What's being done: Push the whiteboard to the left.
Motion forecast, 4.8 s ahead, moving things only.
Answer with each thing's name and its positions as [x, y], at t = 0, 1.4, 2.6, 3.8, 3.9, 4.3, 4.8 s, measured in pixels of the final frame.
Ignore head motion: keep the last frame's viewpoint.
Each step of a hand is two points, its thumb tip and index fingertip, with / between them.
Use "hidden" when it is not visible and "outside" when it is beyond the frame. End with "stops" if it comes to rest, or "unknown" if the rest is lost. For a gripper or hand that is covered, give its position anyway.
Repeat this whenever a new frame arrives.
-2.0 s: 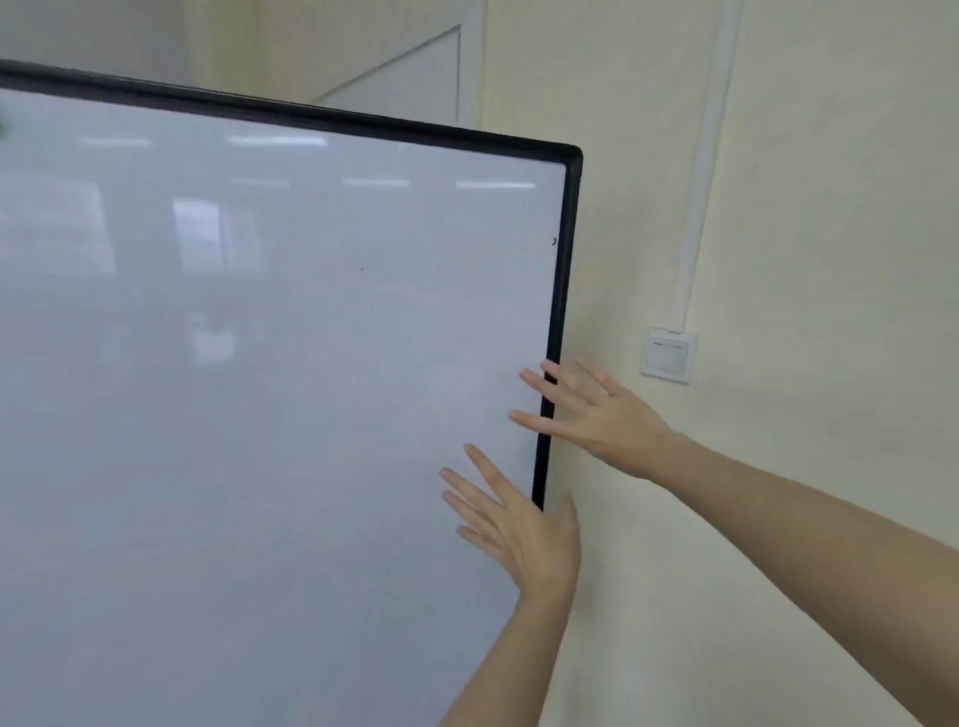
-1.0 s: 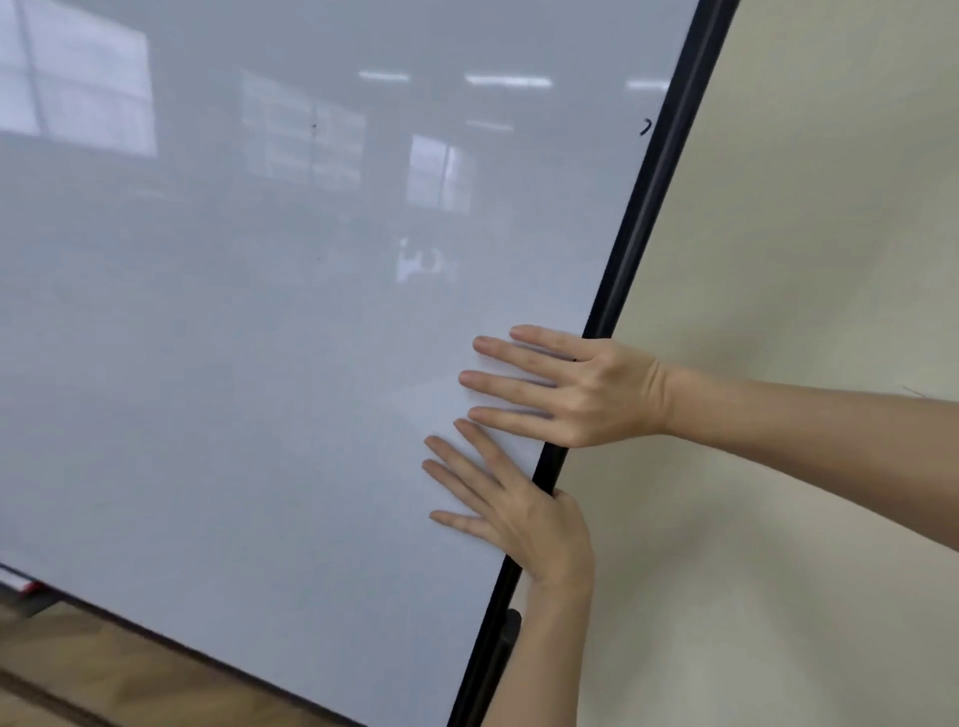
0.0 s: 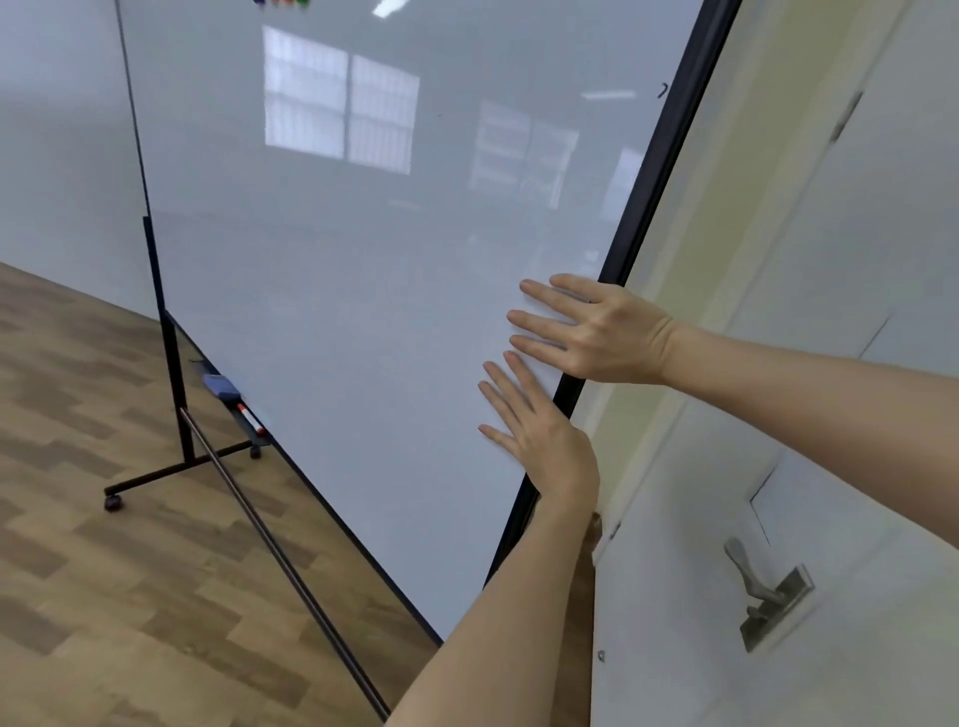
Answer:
black-framed rolling whiteboard: [352, 255] [340, 195] [312, 162] [267, 145] [264, 145] [245, 137] [206, 126]
left hand: [535, 436]/[499, 360] [442, 276]/[425, 237] [394, 225]/[381, 194] [339, 197]/[328, 170] [334, 195]/[322, 168] [310, 185]/[301, 157] [271, 172]/[259, 148]
right hand: [542, 321]/[526, 325] [446, 210]/[457, 224] [401, 181]/[406, 191] [344, 157]/[349, 165] [339, 156]/[343, 165] [314, 148]/[319, 155] [272, 135]/[277, 142]

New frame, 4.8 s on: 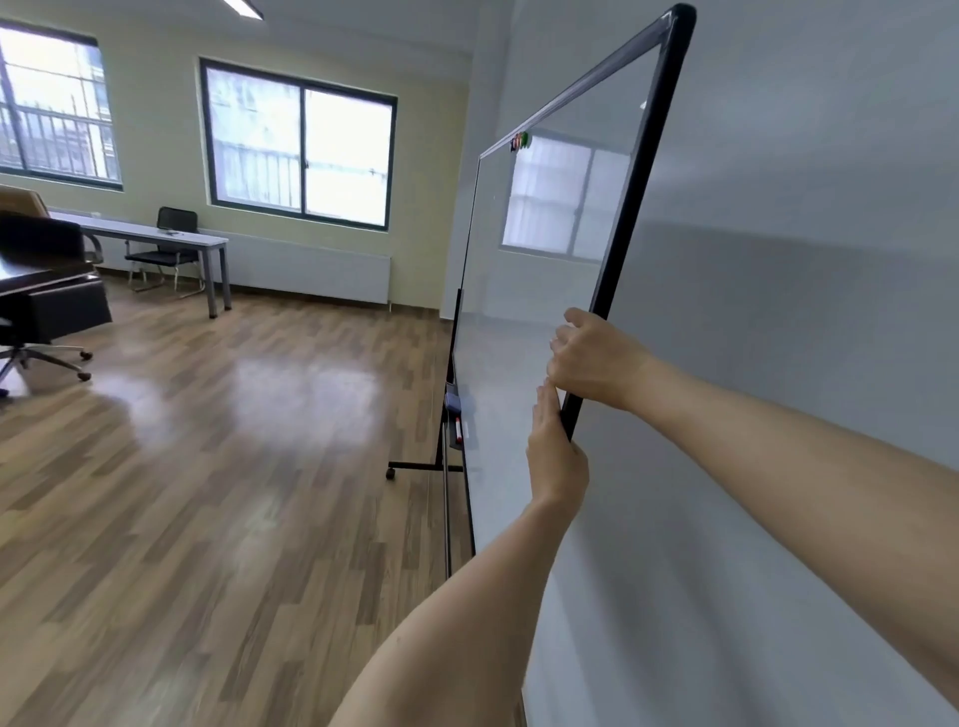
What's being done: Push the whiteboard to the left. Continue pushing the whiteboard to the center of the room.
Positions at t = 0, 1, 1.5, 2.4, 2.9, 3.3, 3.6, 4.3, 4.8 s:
black-framed rolling whiteboard: [521, 300] [500, 248] [481, 236] [462, 223] [460, 219] stops
left hand: [548, 458]/[547, 376] [505, 330]/[509, 291] [489, 304]/[491, 272] [469, 274]/[470, 251] [465, 261]/[468, 242] stops
right hand: [600, 344]/[608, 372] [530, 276]/[532, 286] [510, 257]/[510, 266] [483, 238]/[484, 246] [478, 232]/[476, 238] stops

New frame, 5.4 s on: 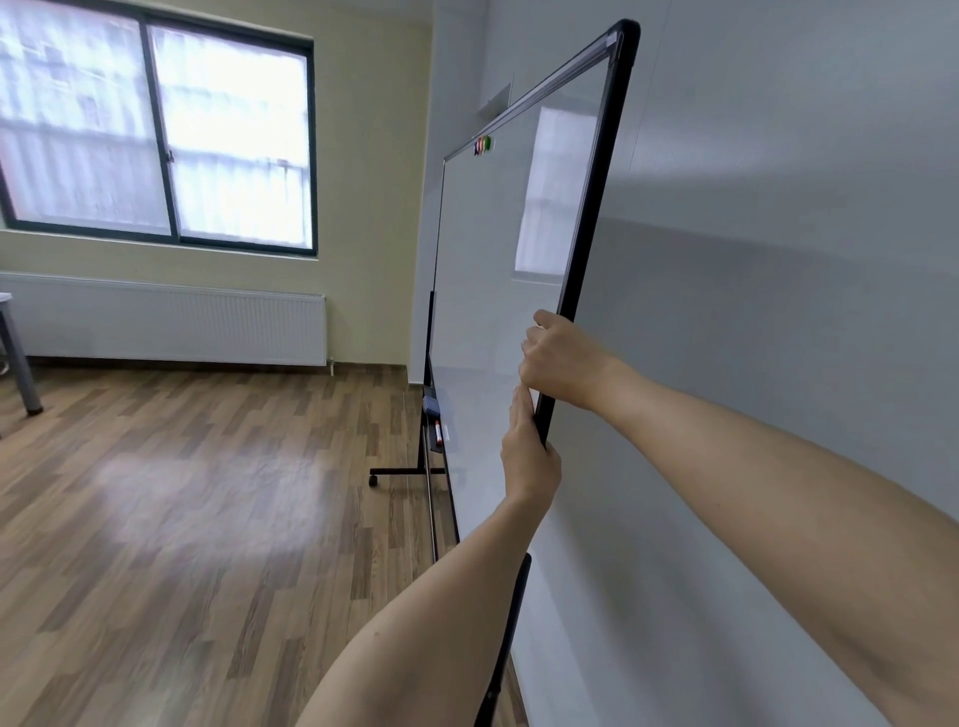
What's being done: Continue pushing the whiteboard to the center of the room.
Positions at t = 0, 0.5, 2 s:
black-framed rolling whiteboard: [490, 300] [471, 289] [465, 270]
left hand: [528, 458]/[521, 378] [513, 428]/[509, 359] [493, 373]/[486, 322]
right hand: [576, 351]/[579, 377] [554, 333]/[552, 356] [527, 312]/[525, 327]

